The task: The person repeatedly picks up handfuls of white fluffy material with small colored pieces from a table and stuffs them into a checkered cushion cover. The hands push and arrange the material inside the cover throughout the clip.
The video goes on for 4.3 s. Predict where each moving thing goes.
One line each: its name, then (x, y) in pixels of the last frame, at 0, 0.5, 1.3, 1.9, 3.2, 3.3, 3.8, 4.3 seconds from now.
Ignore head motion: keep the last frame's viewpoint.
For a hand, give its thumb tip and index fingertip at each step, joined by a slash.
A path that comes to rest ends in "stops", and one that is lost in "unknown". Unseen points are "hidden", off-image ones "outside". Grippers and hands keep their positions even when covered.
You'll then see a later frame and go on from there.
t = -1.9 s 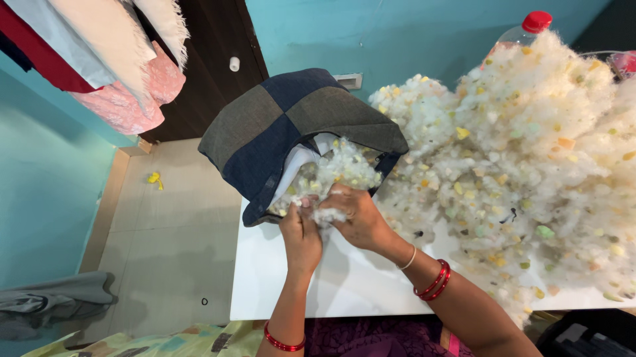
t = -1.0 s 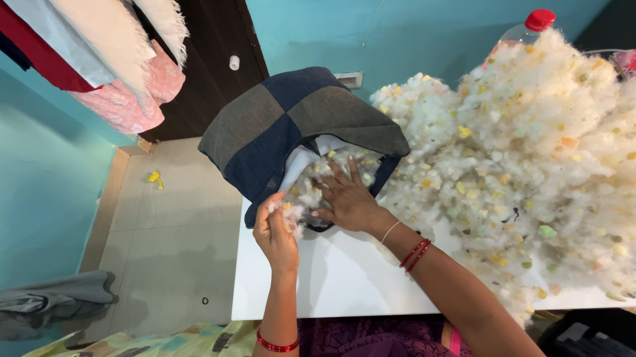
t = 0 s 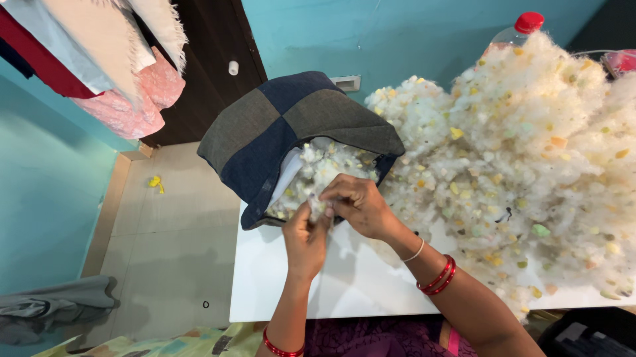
handful of white fluffy stuffing: (316, 206) (306, 209) (296, 206) hidden hidden hidden hidden hidden
large handful of white fluffy stuffing: hidden (388, 242) (388, 242) (388, 242) (413, 209) (415, 211) (442, 192) (365, 197)
left hand: (328, 216)/(325, 219) (299, 203)/(310, 203) (288, 204)/(297, 200) (335, 194)/(325, 169) (418, 248)/(380, 190) (426, 244)/(384, 185) (405, 237)/(409, 213) (347, 225)/(341, 186)
right hand: (329, 204)/(322, 200) (351, 178)/(349, 174) (352, 174)/(351, 167) (335, 188)/(329, 163) (412, 213)/(406, 188) (418, 208)/(416, 183) (462, 182)/(446, 169) (366, 209)/(367, 187)

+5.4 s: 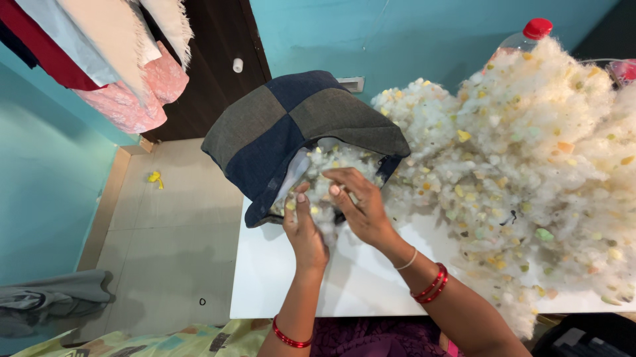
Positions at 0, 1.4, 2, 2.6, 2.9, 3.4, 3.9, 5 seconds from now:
large handful of white fluffy stuffing: (320, 206) (308, 217) (312, 213) (308, 213) (302, 205) (308, 215) (308, 215) (301, 217)
left hand: (300, 198)/(309, 187) (282, 204)/(305, 194) (294, 197)/(306, 212) (288, 197)/(300, 214) (279, 198)/(309, 198) (284, 198)/(298, 206) (289, 198)/(298, 204) (282, 198)/(283, 194)
right hand: (331, 190)/(323, 175) (331, 189)/(329, 179) (345, 174)/(344, 171) (343, 179)/(338, 178) (313, 217)/(310, 209) (346, 178)/(343, 174) (349, 172)/(351, 171) (333, 183)/(325, 176)

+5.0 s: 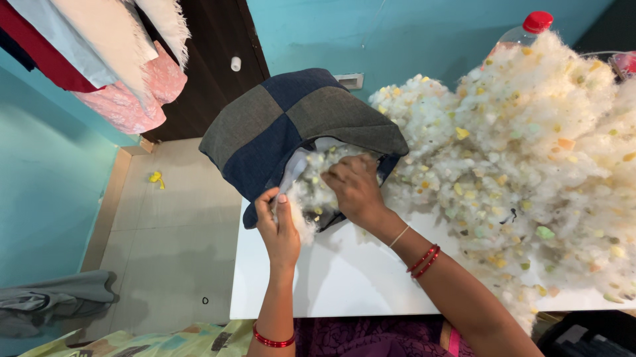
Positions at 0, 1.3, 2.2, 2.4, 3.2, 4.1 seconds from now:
large handful of white fluffy stuffing: (300, 218) (319, 202) (279, 216) (283, 216) (303, 210) (308, 202)
left hand: (281, 199)/(282, 195) (298, 195)/(296, 181) (248, 202)/(257, 188) (250, 206)/(262, 190) (280, 198)/(278, 186) (304, 201)/(305, 197)
right hand: (333, 183)/(324, 176) (336, 185)/(335, 180) (371, 159)/(375, 161) (349, 175)/(347, 177) (347, 175)/(346, 173) (339, 184)/(336, 181)

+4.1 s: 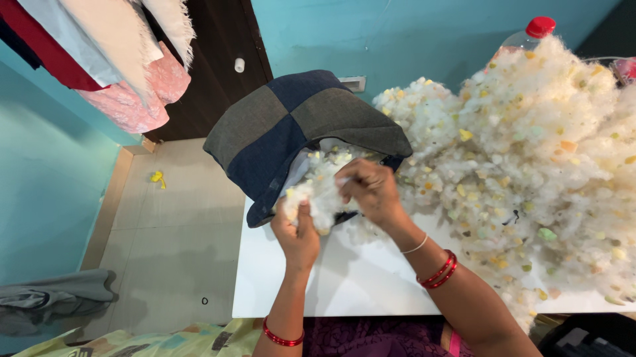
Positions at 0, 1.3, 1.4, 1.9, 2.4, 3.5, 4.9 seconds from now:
large handful of white fluffy stuffing: (310, 200) (292, 207) (269, 212) (283, 214) (298, 211) (311, 211) (312, 212)
left hand: (306, 200)/(307, 196) (282, 198)/(291, 197) (255, 204)/(263, 200) (270, 205)/(274, 194) (281, 204)/(292, 195) (296, 204)/(302, 211) (289, 200)/(300, 210)
right hand: (341, 183)/(338, 180) (344, 177)/(342, 173) (359, 162)/(357, 156) (311, 211)/(311, 173) (334, 184)/(334, 154) (325, 193)/(325, 194) (338, 198)/(329, 190)

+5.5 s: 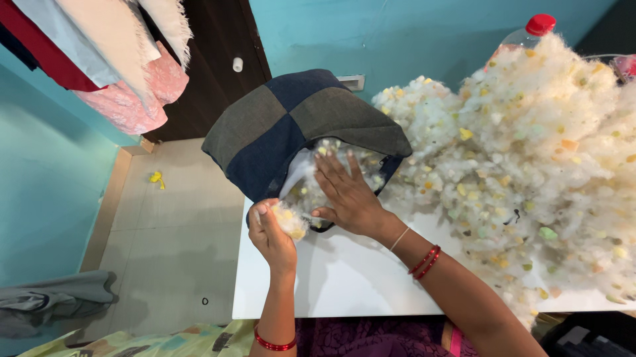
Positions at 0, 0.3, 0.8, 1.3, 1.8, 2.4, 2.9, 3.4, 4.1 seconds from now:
large handful of white fluffy stuffing: (288, 219) (291, 221) (305, 212) (301, 217) (315, 212) (307, 214) (305, 211) (314, 210) (299, 214)
left hand: (258, 209)/(278, 206) (261, 214)/(285, 206) (278, 204)/(300, 199) (276, 203)/(293, 210) (294, 204)/(304, 209) (281, 199)/(296, 208) (276, 199)/(294, 208) (291, 201)/(304, 204) (280, 201)/(291, 206)
right hand: (312, 212)/(316, 167) (326, 190)/(327, 171) (322, 225)/(319, 210) (349, 183)/(343, 181) (335, 202)/(328, 197) (339, 206)/(334, 199) (324, 216)/(321, 211) (324, 206)/(331, 201) (345, 186)/(345, 185)

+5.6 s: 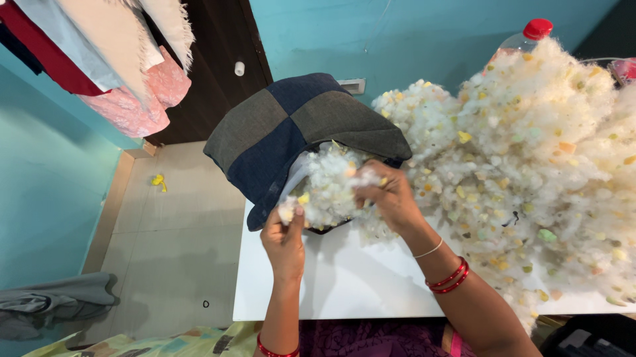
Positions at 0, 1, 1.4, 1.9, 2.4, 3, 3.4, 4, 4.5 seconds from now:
large handful of white fluffy stuffing: (292, 208) (259, 212) (275, 207) (243, 164) (259, 192) (296, 204) (301, 204) (329, 214) (317, 221)
small tuft of white stuffing: (366, 178) (378, 155) (324, 113) (279, 108) (325, 141) hidden hidden hidden hidden
left hand: (299, 210)/(300, 205) (257, 209)/(256, 203) (276, 207)/(274, 197) (242, 162)/(226, 151) (259, 190)/(253, 178) (296, 205)/(289, 192) (307, 205)/(303, 190) (315, 217)/(327, 199) (315, 219)/(316, 211)
right hand: (352, 189)/(352, 183) (367, 166)/(370, 153) (311, 217)/(316, 174) (255, 145)/(246, 127) (319, 153)/(325, 127) (325, 200)/(331, 178) (329, 204)/(325, 172) (348, 218)/(341, 215) (377, 191)/(377, 190)

